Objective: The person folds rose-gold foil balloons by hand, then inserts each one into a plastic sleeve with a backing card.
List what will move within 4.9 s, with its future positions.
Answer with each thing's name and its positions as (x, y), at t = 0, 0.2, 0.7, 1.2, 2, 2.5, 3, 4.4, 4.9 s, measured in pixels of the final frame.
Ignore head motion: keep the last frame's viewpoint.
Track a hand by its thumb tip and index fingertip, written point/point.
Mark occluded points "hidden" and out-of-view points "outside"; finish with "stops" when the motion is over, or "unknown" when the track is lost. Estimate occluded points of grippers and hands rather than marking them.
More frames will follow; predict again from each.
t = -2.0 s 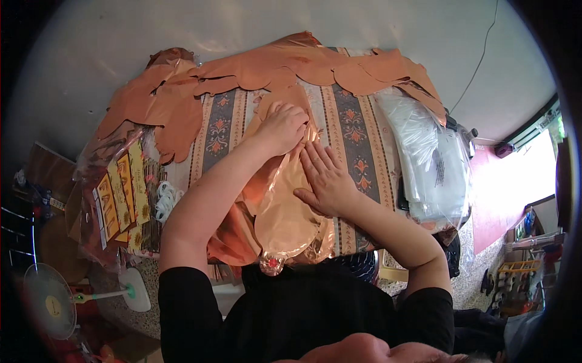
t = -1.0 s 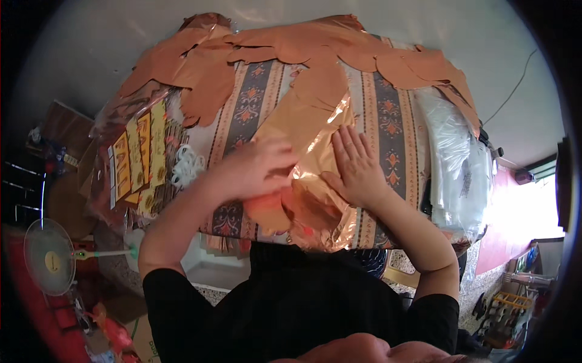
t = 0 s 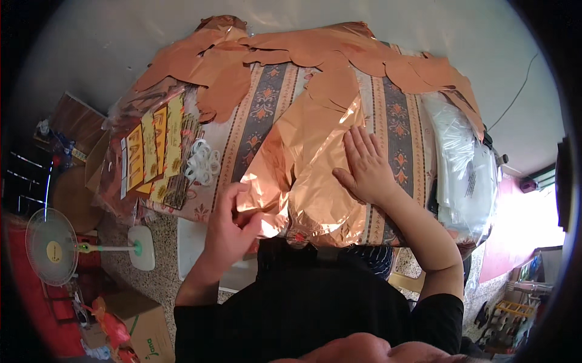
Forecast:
rose-gold foil balloon: (318, 163) (331, 155) (329, 157) (330, 163) (331, 162) (329, 161) (331, 160) (331, 190) (333, 193)
left hand: (260, 213)/(247, 188) (315, 223)/(316, 191) (308, 166)/(307, 134) (322, 181)/(327, 131) (321, 160)/(318, 117) (316, 125)/(310, 92) (351, 114)/(354, 92) (302, 227)/(311, 212) (303, 214)/(314, 207)
right hand: (337, 169)/(352, 132) (341, 168)/(352, 132) (348, 169)/(350, 133) (350, 170)/(351, 134) (341, 171)/(339, 137) (339, 172)/(335, 140) unknown

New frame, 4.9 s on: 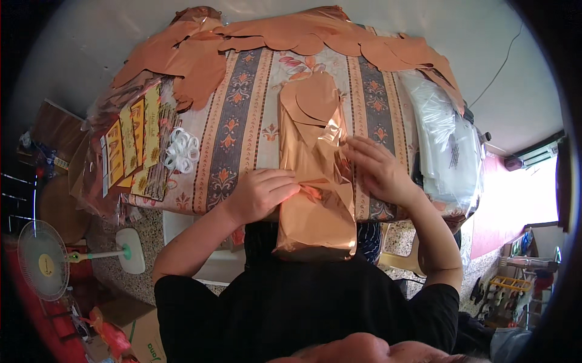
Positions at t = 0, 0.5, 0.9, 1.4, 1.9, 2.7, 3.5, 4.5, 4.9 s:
rose-gold foil balloon: (315, 171) (317, 156) (310, 123) (311, 124) (307, 123) (310, 124) stops
left hand: (286, 194)/(296, 186) (286, 172)/(294, 164) (294, 144)/(293, 146) (286, 172)/(296, 155) (284, 175)/(293, 161) (271, 141)/(281, 130) (288, 147)/(278, 109) (288, 147)/(276, 108) (288, 146)/(280, 114)
right hand: (360, 173)/(344, 148) (344, 172)/(340, 166) (336, 139)/(338, 141) (336, 141)/(339, 140) (336, 156)/(333, 126) (331, 163)/(330, 128) (359, 140)/(356, 116) (342, 141)/(343, 127) (342, 140)/(344, 106)

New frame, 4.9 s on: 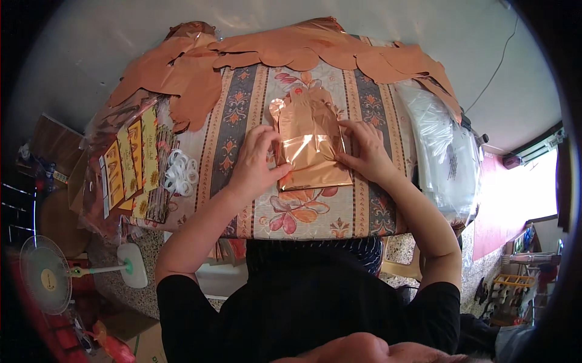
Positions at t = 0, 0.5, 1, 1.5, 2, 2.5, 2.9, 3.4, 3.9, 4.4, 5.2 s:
rose-gold foil balloon: (310, 142) (309, 142) (307, 140) (303, 141) (310, 140) (310, 140) (308, 140) (309, 143) (309, 142) (312, 146) (317, 169)
left hand: (286, 165)/(277, 133) (285, 167)/(278, 145) (307, 193)/(321, 170) (306, 201)/(324, 183) (306, 201)/(324, 182) (306, 200)/(323, 176) (305, 202)/(323, 176) (276, 131)/(263, 120) (282, 131)/(269, 114) (285, 130)/(283, 125) (282, 154)/(288, 147)
right hand: (340, 157)/(341, 123) (341, 159)/(338, 135) (340, 159)/(337, 135) (333, 180)/(331, 144) (347, 166)/(345, 138) (342, 158)/(340, 133) (331, 131)/(339, 129) (331, 130)/(342, 127) (334, 131)/(341, 127) (337, 132)/(342, 126) (343, 148)/(339, 141)

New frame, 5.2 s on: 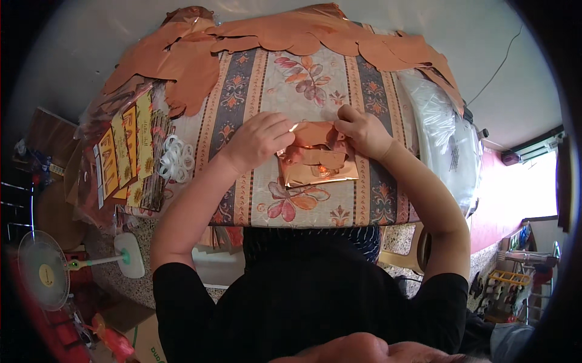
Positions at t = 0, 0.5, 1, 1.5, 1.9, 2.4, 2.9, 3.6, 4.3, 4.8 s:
left hand: (281, 140)/(288, 133) (307, 182)/(316, 156) (308, 181)/(318, 159) (280, 169)/(289, 159) (275, 137)/(280, 131) (277, 137)/(281, 132) (278, 139)/(279, 134) (277, 142)/(281, 137) (284, 175)/(300, 147) (266, 132)/(280, 120)
right hand: (344, 134)/(339, 128) (352, 133)/(343, 122) (321, 152)/(313, 120) (323, 156)/(316, 123) unknown

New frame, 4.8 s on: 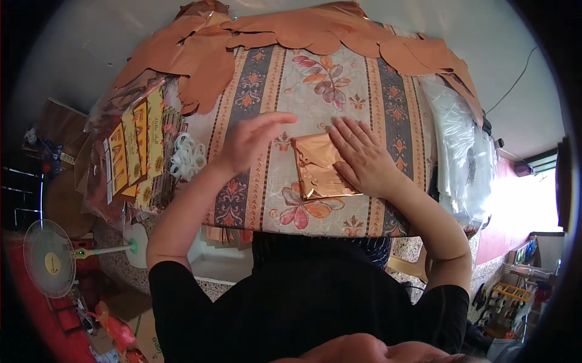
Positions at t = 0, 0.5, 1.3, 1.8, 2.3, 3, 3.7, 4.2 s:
left hand: (281, 134)/(297, 122) (306, 201)/(325, 153) (300, 167)/(300, 161) (280, 173)/(288, 173) (284, 161)/(298, 146) (308, 167)/(317, 131) unknown

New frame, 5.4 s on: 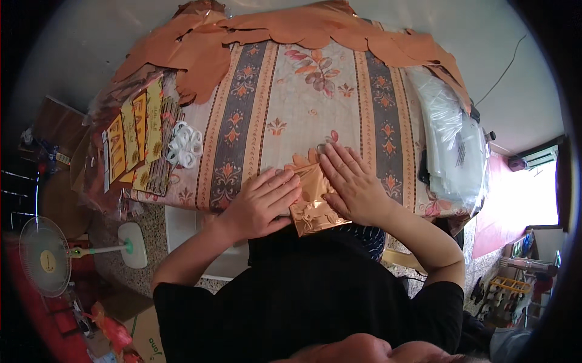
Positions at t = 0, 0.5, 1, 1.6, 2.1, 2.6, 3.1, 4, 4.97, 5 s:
rose-gold foil balloon: (317, 198) (322, 194) (316, 100) (352, 93) (345, 97) (342, 99) (357, 88) (376, 82) (370, 82) (369, 83)
yellow FALL backing card: (115, 152) (115, 152) (115, 152) (115, 152) (118, 154) (133, 137) (116, 120) (307, 161) (315, 158) (315, 158)
left hand: (289, 218)/(300, 188) (283, 197)/(289, 188) (294, 119)/(298, 120) (213, 128)/(203, 113) (174, 144)/(154, 151) (164, 149)/(151, 143) (112, 130)/(110, 130) (188, 158)/(182, 159) (302, 207)/(304, 191) (301, 204)/(304, 190)
right hand: (328, 193)/(324, 153) (371, 155)/(357, 131) (344, 116)/(334, 118) (369, 109)/(367, 109) (368, 113)/(366, 110) (365, 117)/(364, 114) (380, 108)/(379, 104) (395, 103)/(395, 100) stops

